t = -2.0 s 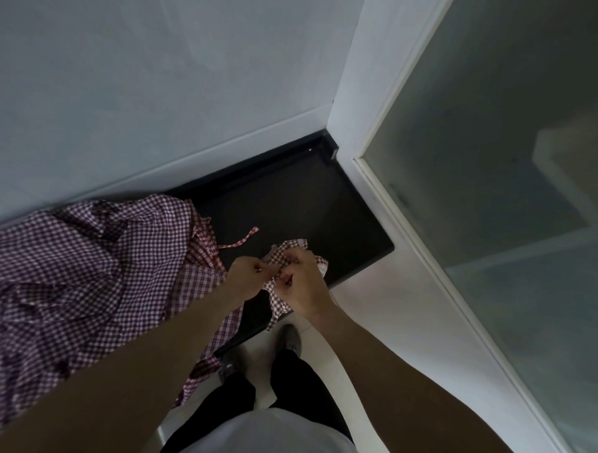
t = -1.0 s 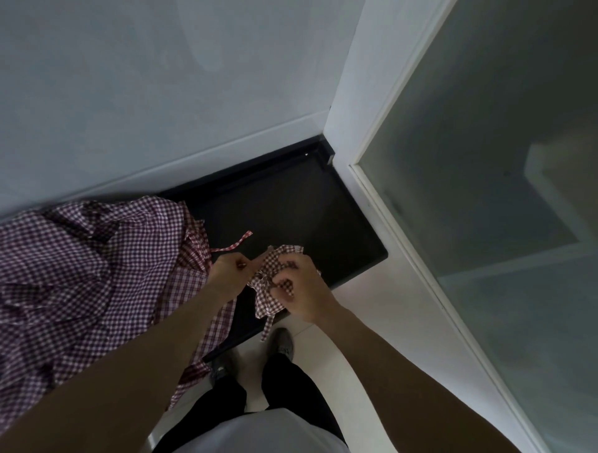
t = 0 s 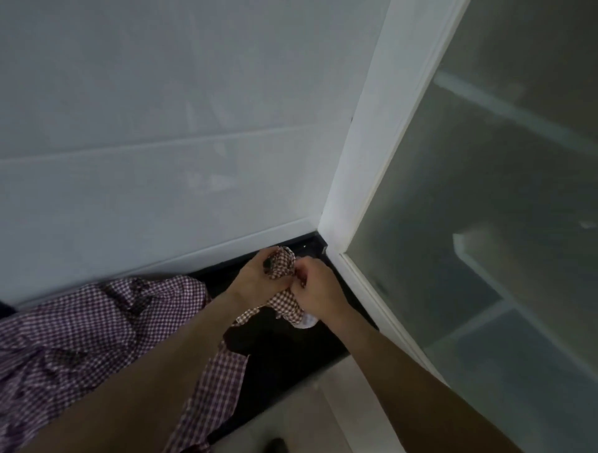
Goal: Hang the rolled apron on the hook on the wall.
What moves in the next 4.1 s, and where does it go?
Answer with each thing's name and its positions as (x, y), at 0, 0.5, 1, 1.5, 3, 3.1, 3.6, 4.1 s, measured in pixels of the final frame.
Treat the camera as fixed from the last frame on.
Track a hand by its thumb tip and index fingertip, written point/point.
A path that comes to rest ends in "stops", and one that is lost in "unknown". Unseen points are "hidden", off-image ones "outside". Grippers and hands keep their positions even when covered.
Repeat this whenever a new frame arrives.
rolled brown checked apron: (285, 291) (244, 146) outside outside outside outside outside outside
left hand: (296, 279)/(280, 246) (255, 121)/(231, 38) outside unknown
right hand: (291, 275)/(292, 265) (270, 120)/(251, 97) outside unknown

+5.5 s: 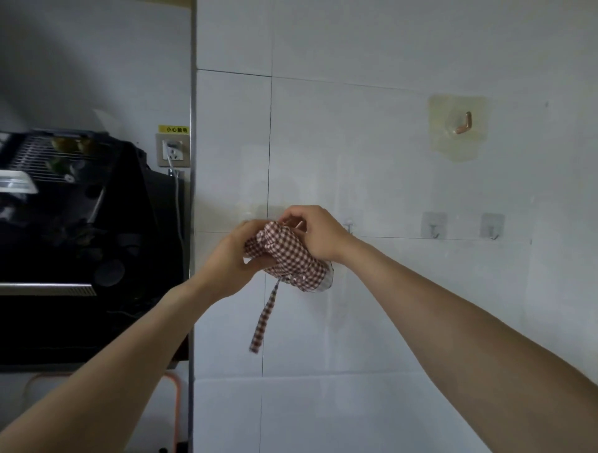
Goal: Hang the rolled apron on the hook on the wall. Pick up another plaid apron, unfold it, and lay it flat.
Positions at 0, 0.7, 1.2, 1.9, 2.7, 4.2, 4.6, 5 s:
rolled brown checked apron: (291, 258) (266, 234) (268, 244) (266, 252) (273, 257) (268, 252) stops
left hand: (272, 258)/(274, 222) (247, 217)/(254, 203) (251, 225)/(260, 212) (254, 228)/(262, 216) (266, 237)/(266, 226) outside outside outside
right hand: (285, 228)/(275, 227) (274, 205)/(262, 208) (281, 217)/(275, 219) (295, 252)/(269, 239) (266, 241)/(268, 236) (337, 452)/(335, 449) outside outside

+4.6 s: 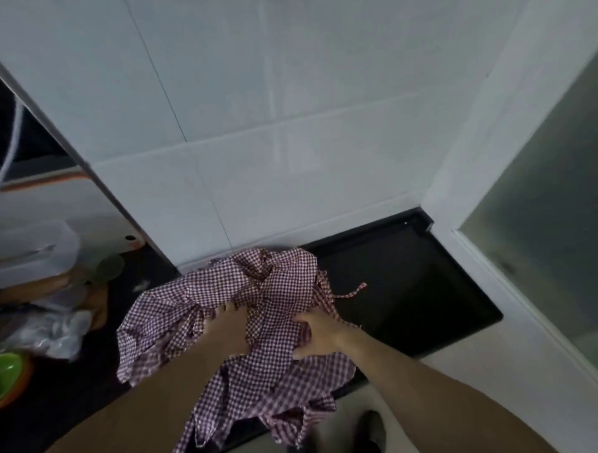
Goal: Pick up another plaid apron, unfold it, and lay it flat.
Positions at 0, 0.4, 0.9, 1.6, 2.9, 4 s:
purple plaid apron with daisy: (257, 336) (246, 343) (324, 318) outside outside outside
left hand: (252, 342)/(243, 305) (248, 273)/(238, 278) (357, 163)/(345, 175) outside/(554, 91) outside outside
right hand: (289, 355)/(293, 318) (282, 321)/(288, 326) (361, 247)/(358, 238) outside outside outside

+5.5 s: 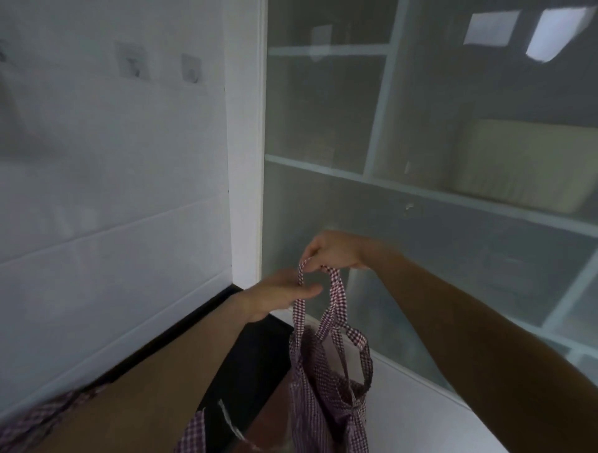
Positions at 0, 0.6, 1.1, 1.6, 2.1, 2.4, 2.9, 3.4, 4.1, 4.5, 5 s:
purple plaid apron with daisy: (327, 392) (295, 380) (299, 393) (306, 381) (297, 386) (294, 381) (309, 390) (293, 397) (304, 394) (305, 409) (300, 409)
left hand: (322, 288)/(322, 285) (287, 236)/(295, 245) (249, 230)/(254, 236) (251, 250)/(247, 254) (243, 216)/(262, 247) (243, 201)/(258, 235) (293, 242)/(301, 259) (308, 214)/(313, 224) (261, 299)/(257, 341) (253, 390)/(274, 377) (258, 352)/(249, 357)
right hand: (303, 267)/(300, 267) (330, 315)/(333, 320) (351, 282)/(353, 288) (358, 239)/(363, 245) (362, 210)/(364, 219) (373, 198)/(371, 209) (358, 198)/(368, 212) (325, 243)/(325, 249) (352, 185)/(365, 206) (348, 193)/(351, 209) (350, 232)/(344, 221)

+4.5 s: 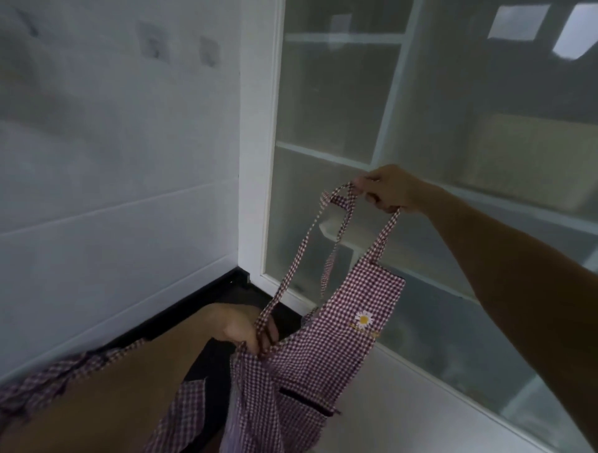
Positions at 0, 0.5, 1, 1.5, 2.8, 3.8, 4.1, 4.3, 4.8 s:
purple plaid apron with daisy: (299, 378) (294, 379) (334, 354) (338, 351) (314, 354) (304, 359) (299, 358) (305, 356) (320, 335)
left hand: (251, 359)/(272, 351) (258, 327)/(249, 331) (315, 329)/(318, 284) (312, 319)/(307, 317) (268, 249)/(236, 257) (294, 293)/(294, 290) (299, 300)/(297, 296) (309, 299)/(300, 292) (300, 302)/(295, 306)
right hand: (353, 180)/(356, 195) (351, 216)/(347, 206) (349, 163)/(346, 155) (391, 169)/(392, 171) (297, 268)/(299, 275) (300, 262)/(299, 267) (310, 270)/(308, 274) (310, 268)/(313, 275) (345, 221)/(351, 238)

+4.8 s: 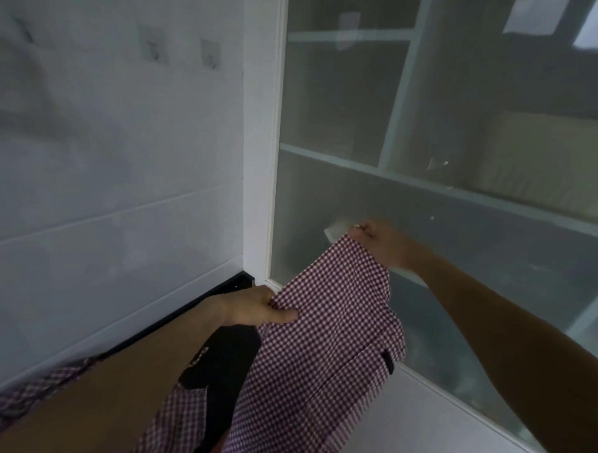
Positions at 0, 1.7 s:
purple plaid apron with daisy: (322, 350) (209, 353)
left hand: (301, 315)/(297, 317) (81, 352)/(38, 387)
right hand: (349, 228)/(356, 246) (299, 287)/(295, 280)

